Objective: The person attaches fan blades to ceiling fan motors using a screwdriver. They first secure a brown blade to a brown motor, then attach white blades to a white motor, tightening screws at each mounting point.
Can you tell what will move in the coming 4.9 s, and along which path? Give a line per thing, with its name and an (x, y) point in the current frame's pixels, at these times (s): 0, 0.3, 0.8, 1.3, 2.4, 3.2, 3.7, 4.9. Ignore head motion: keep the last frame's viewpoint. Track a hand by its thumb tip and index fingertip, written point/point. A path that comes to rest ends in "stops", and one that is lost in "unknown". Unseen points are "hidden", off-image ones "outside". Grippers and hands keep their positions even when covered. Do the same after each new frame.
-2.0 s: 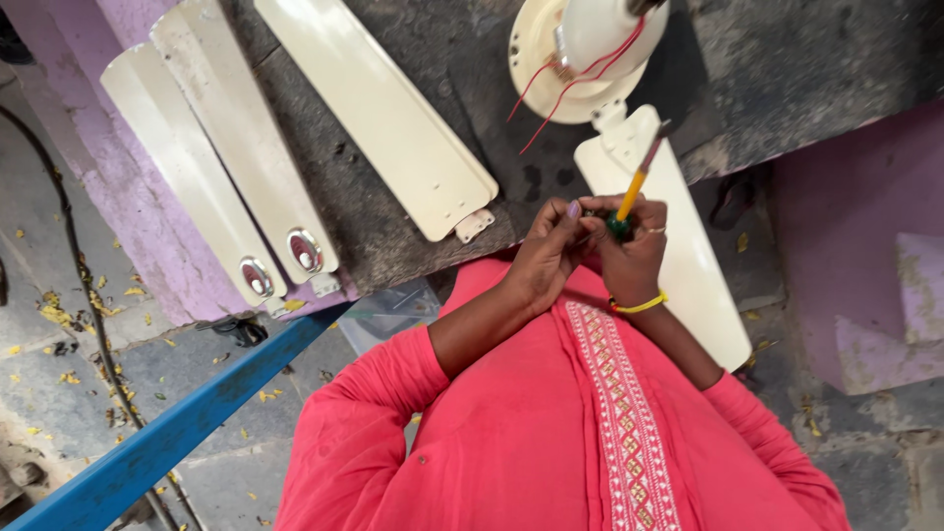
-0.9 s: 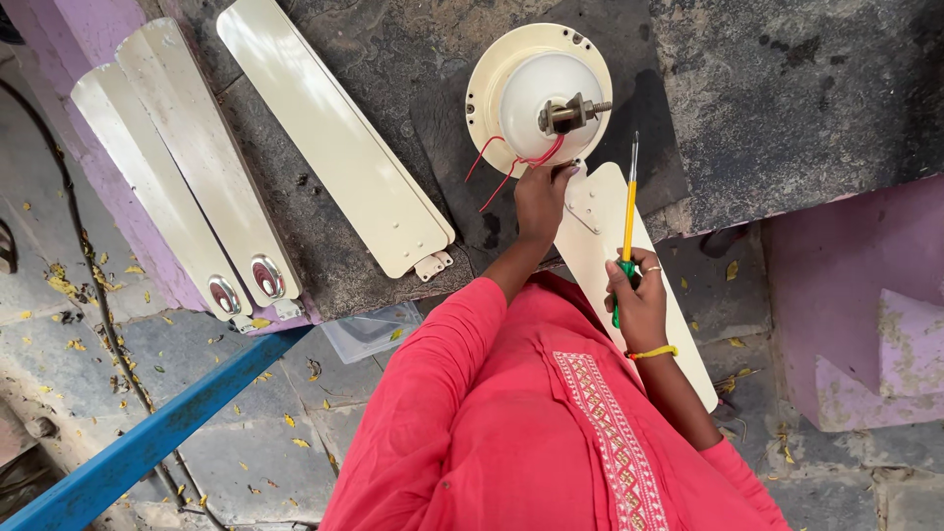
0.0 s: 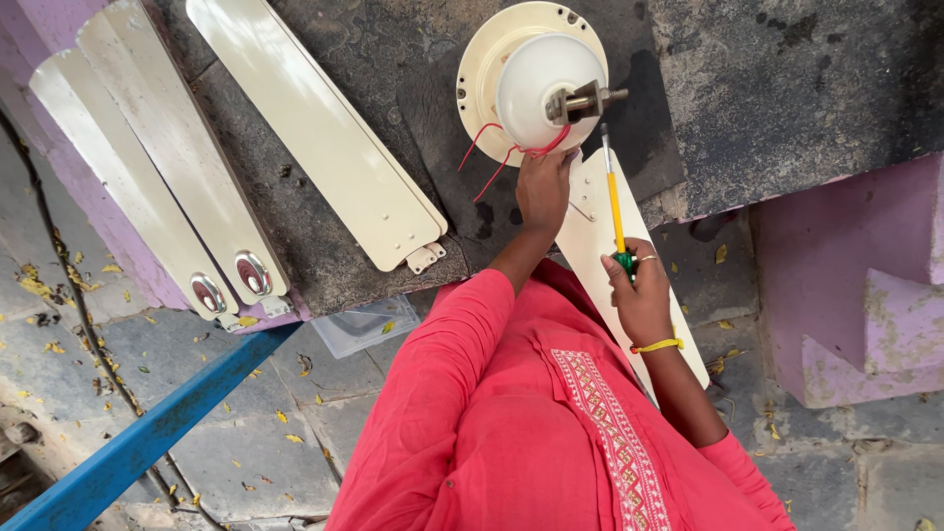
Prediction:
yellow screwdriver with green handle: (617, 214) (619, 220) (625, 205) (615, 173) (598, 156) (588, 160) (598, 156) (599, 164)
left hand: (575, 154)/(570, 147) (576, 155)/(567, 152) (577, 155)/(554, 164) (578, 155)/(552, 171) (583, 155)/(582, 146) (595, 147)/(586, 142) (593, 142)/(590, 134) (599, 154)/(597, 137)
right hand: (605, 258)/(622, 243) (631, 268)/(640, 249) (645, 247)/(647, 229) (643, 218)/(635, 193) (613, 199)/(624, 164) (590, 185)/(618, 153) (615, 183)/(631, 156) (613, 190)/(628, 162)

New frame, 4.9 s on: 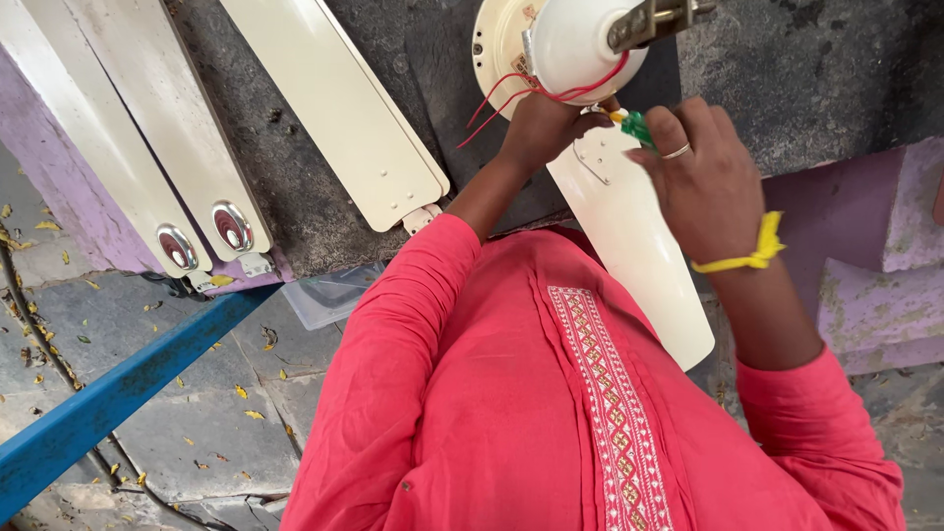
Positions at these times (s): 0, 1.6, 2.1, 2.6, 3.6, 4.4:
yellow screwdriver with green handle: (628, 122) (632, 131) (614, 136) (605, 124) (631, 130) (625, 137)
right hand: (639, 152)/(659, 123) (674, 162)/(673, 135) (633, 164)/(641, 129) (649, 146)/(649, 132) (657, 172)/(675, 145) (645, 168)/(655, 149)

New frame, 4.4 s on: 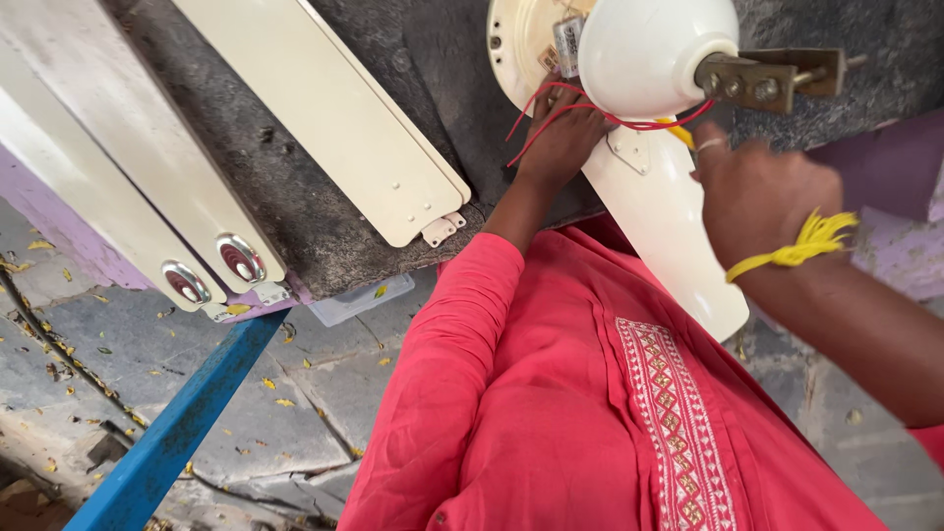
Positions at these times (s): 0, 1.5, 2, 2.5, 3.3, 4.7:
yellow screwdriver with green handle: (681, 134) (451, 205) (453, 212) (452, 204) (435, 182) outside
cream ceiling fan motor with canopy: (583, 41) (583, 41) (583, 41) (583, 41) (583, 41) outside
small metal screw: hidden hidden (310, 140) (369, 160) (337, 185) hidden
left hand: (608, 127)/(597, 115) (308, 158)/(291, 138) (316, 146)/(313, 145) (369, 159)/(375, 151) (360, 176)/(339, 177) (455, 196)/(461, 191)
right hand: (709, 171)/(717, 146) (489, 248)/(496, 220) (483, 257)/(492, 226) (477, 259)/(488, 227) (426, 220)/(433, 205) outside

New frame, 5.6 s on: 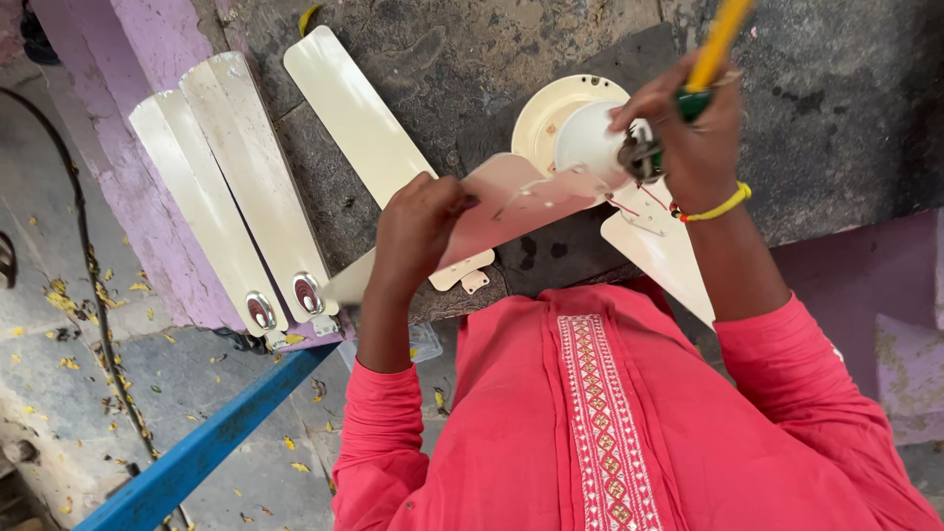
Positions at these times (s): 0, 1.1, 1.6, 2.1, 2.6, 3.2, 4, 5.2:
yellow screwdriver with green handle: (712, 53) (654, 208) (620, 255) (533, 263) (544, 231) (547, 243) (564, 217) (553, 228)
cream ceiling fan motor with canopy: (578, 140) (563, 161) stops
cream fan blade: (671, 265) (757, 202) (732, 207) stops
cream fan blade: (465, 229) (433, 305) (452, 288) (447, 295) (435, 297) stops
small metal screw: hidden (460, 240) (457, 235) (484, 244) (522, 256) (516, 267) (532, 238) (524, 204)
left hand: (468, 204)/(457, 204) (465, 237)/(449, 237) (469, 236)/(456, 235) (460, 230)/(466, 235) (497, 255)/(519, 258) (514, 273)/(510, 266) (524, 239)/(523, 231) (518, 214)/(520, 206)
right hand: (659, 99)/(680, 85) (652, 233)/(675, 202) (601, 261)/(626, 262) (531, 277)/(540, 266) (514, 272)/(525, 260) (518, 277)/(524, 265) (539, 242)/(544, 238) (540, 257)/(553, 244)

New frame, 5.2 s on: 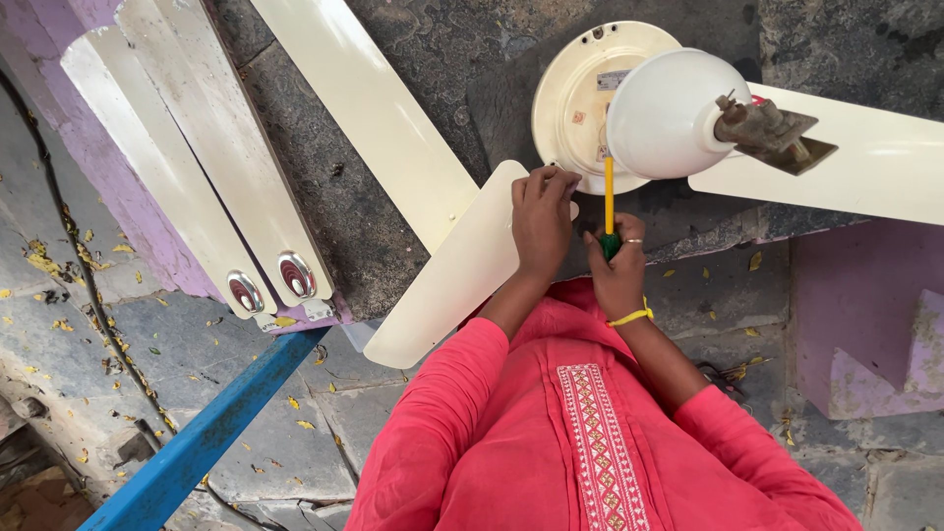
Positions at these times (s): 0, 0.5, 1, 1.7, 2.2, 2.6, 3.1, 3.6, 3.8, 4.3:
yellow screwdriver with green handle: (609, 202) (643, 250) (641, 247) (627, 233) (608, 226) (603, 221) (597, 213) (600, 212) (600, 212) (580, 203)
small metal screw: (580, 176) (583, 184) (576, 195) (567, 207) (563, 206) (556, 199) stops
left hand: (570, 188)/(574, 179) (577, 192)/(576, 179) (572, 200)/(573, 186) (578, 201)/(569, 175) (580, 198)/(574, 181) (579, 192)/(570, 174) (580, 197)/(559, 161) (568, 193)/(563, 151) stops
right hand: (591, 237)/(608, 222) (667, 300)/(671, 275) (692, 300)/(676, 273) (679, 284)/(665, 254) (655, 275)/(644, 247) (649, 273)/(642, 255) (655, 262)/(648, 247) (655, 262)/(649, 247) (658, 262)/(652, 249) (627, 248)/(625, 228)

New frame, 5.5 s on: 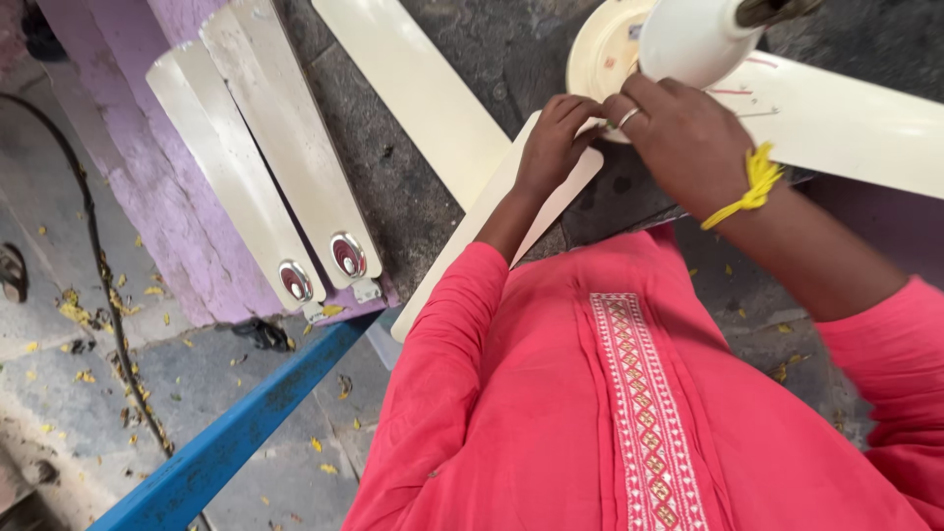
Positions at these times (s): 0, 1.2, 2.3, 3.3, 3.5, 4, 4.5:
yellow screwdriver with green handle: (608, 125) (634, 114) (645, 115) (630, 119) (621, 120) (614, 118) (671, 148)
left hand: (600, 132)/(600, 113) (619, 114)/(621, 97) (628, 116)/(629, 99) (634, 126)/(633, 107) (621, 121)/(625, 106) (579, 67)/(564, 38) (619, 81)/(596, 79)
right hand: (627, 135)/(618, 114) (648, 133)/(655, 100) (651, 126)/(673, 92) (671, 129)/(682, 110) (660, 141)/(660, 117) (660, 135)/(640, 116) (721, 185)/(730, 175)

